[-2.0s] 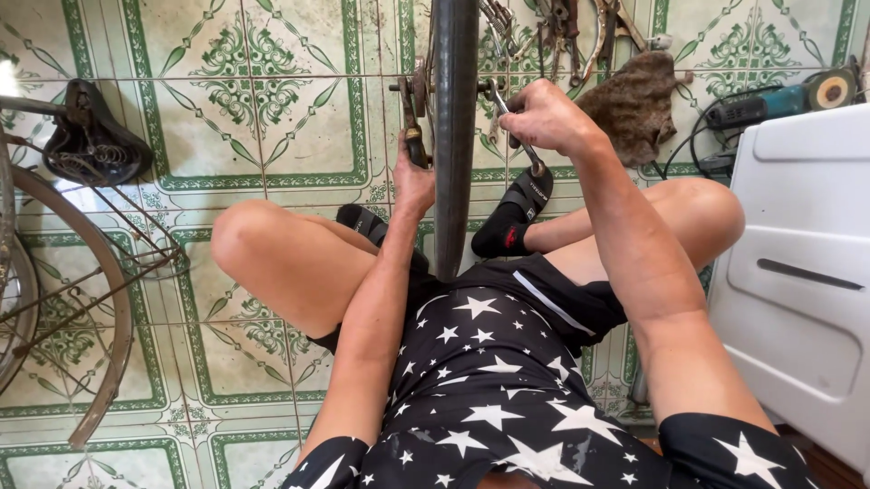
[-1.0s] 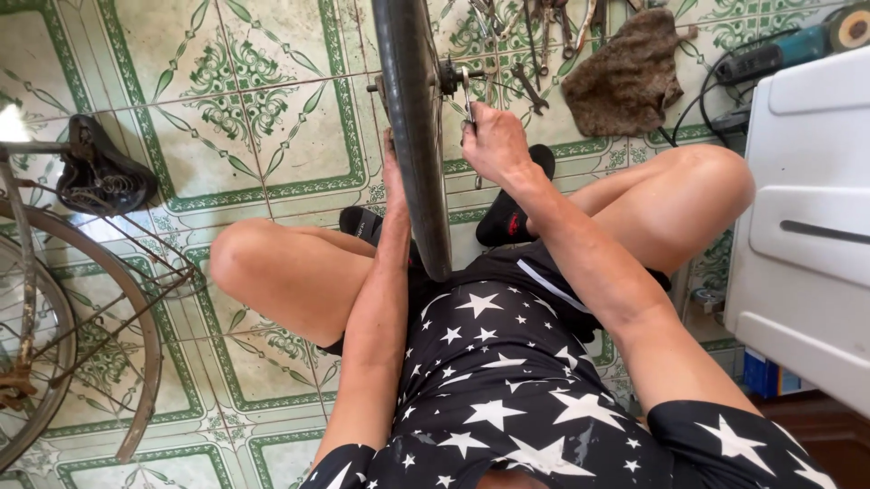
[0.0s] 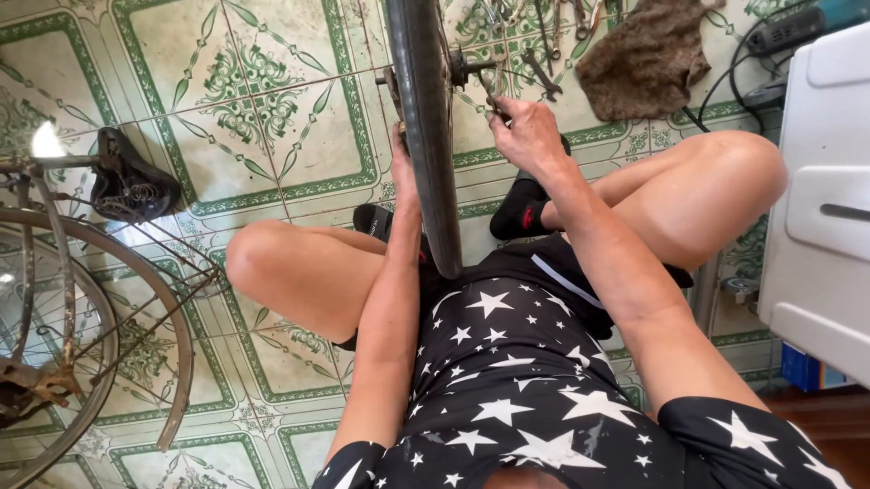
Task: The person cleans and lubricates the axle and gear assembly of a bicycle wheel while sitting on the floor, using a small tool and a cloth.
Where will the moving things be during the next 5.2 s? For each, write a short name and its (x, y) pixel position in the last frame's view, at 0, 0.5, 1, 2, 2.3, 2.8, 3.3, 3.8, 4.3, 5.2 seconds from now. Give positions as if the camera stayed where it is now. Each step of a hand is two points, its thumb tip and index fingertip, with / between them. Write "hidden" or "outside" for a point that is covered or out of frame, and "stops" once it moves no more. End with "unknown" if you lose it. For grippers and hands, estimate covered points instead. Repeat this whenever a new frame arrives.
bicycle wheel with dark tire: (423, 98) (414, 98) (406, 94) (419, 100) (434, 96) (457, 89) (468, 89) (427, 97) (398, 96) (411, 96)
silver combination wrench: (498, 109) (486, 96) (477, 47) (519, 148) (517, 125) (506, 107) (498, 115) (480, 100) (477, 56) (510, 150)
pliers with black and yellow handles: (397, 111) hidden hidden hidden (405, 121) (411, 124) (417, 122) (402, 122) hidden hidden
left hand: (425, 147)/(395, 122) (427, 148)/(422, 143) (425, 158)/(420, 155) (408, 142)/(408, 127) (451, 154)/(394, 129) (444, 152)/(396, 126) (447, 151)/(401, 123) (439, 149)/(397, 127) (405, 150)/(415, 151) (406, 142)/(421, 144)
right hand: (490, 115)/(491, 98) (480, 103)/(478, 82) (483, 57)/(469, 38) (508, 137)/(509, 129) (499, 110)/(506, 103) (474, 97)/(499, 99) (469, 123)/(471, 111) (473, 103)/(476, 80) (477, 59)/(464, 36) (499, 131)/(502, 122)

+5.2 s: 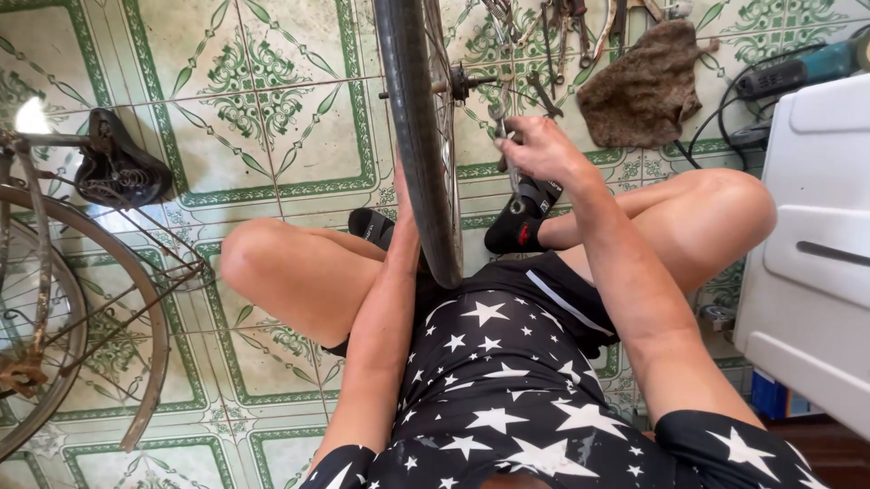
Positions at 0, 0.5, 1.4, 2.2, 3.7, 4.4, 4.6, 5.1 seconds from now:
bicycle wheel with dark tire: (419, 106) (441, 109) (423, 107) (408, 99) (452, 111) (451, 107) (447, 100) (435, 99)
silver combination wrench: (510, 163) (518, 139) (486, 131) (487, 93) (522, 136) (499, 126) (492, 121) (484, 112)
left hand: (411, 149)/(425, 152) (456, 168)/(405, 140) (443, 166)/(434, 159) (430, 170)/(423, 159) (463, 168)/(406, 141) (461, 161)/(406, 136) (460, 161)/(405, 134) (449, 160)/(398, 135)
right hand: (501, 144)/(504, 136) (495, 117)/(503, 107) (478, 124)/(484, 101) (477, 88)/(473, 77) (510, 125)/(515, 120) (492, 123)/(503, 128) (483, 130)/(490, 115) (477, 118)/(480, 106)

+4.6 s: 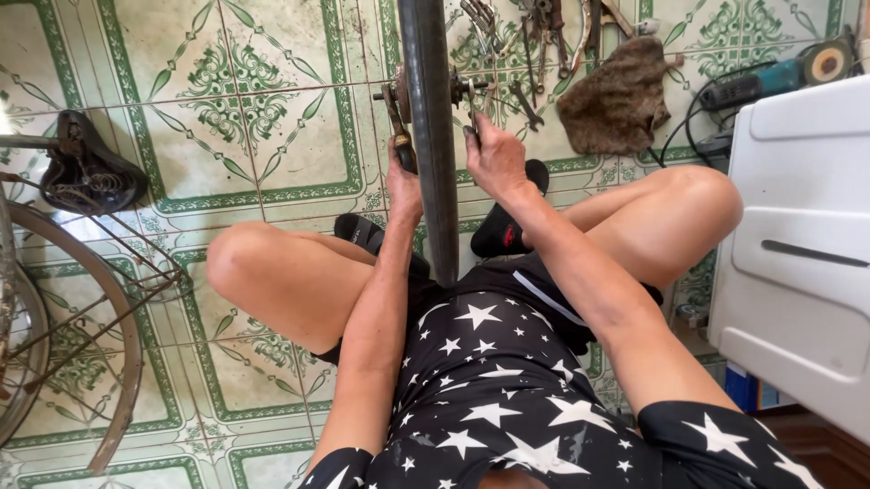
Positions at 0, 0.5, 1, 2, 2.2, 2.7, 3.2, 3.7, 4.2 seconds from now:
bicycle wheel with dark tire: (430, 106) (418, 104) (420, 113) (440, 103) (443, 115) (436, 107) (411, 110) (393, 119) (379, 113)
silver combination wrench: (474, 125) (467, 117) (471, 106) (504, 91) (505, 162) (506, 144) (488, 137) (472, 156) (461, 138)
pliers with black and yellow handles: (398, 133) (393, 133) (393, 137) (397, 142) (398, 162) (400, 147) (390, 150) (392, 156) (393, 163)
left hand: (443, 165)/(388, 138) (432, 164)/(381, 139) (422, 167)/(387, 140) (431, 169)/(392, 145) (426, 181)/(396, 156) (435, 171)/(390, 150) (416, 174)/(395, 152) (422, 187)/(408, 184) (427, 182)/(386, 157)
right hand: (466, 133)/(472, 120) (460, 123)/(463, 111) (465, 100)/(464, 96) (494, 99)/(497, 88) (496, 143)/(502, 128) (495, 137)/(499, 135) (495, 141)/(503, 146) (466, 159)/(471, 131) (459, 141)/(460, 118)

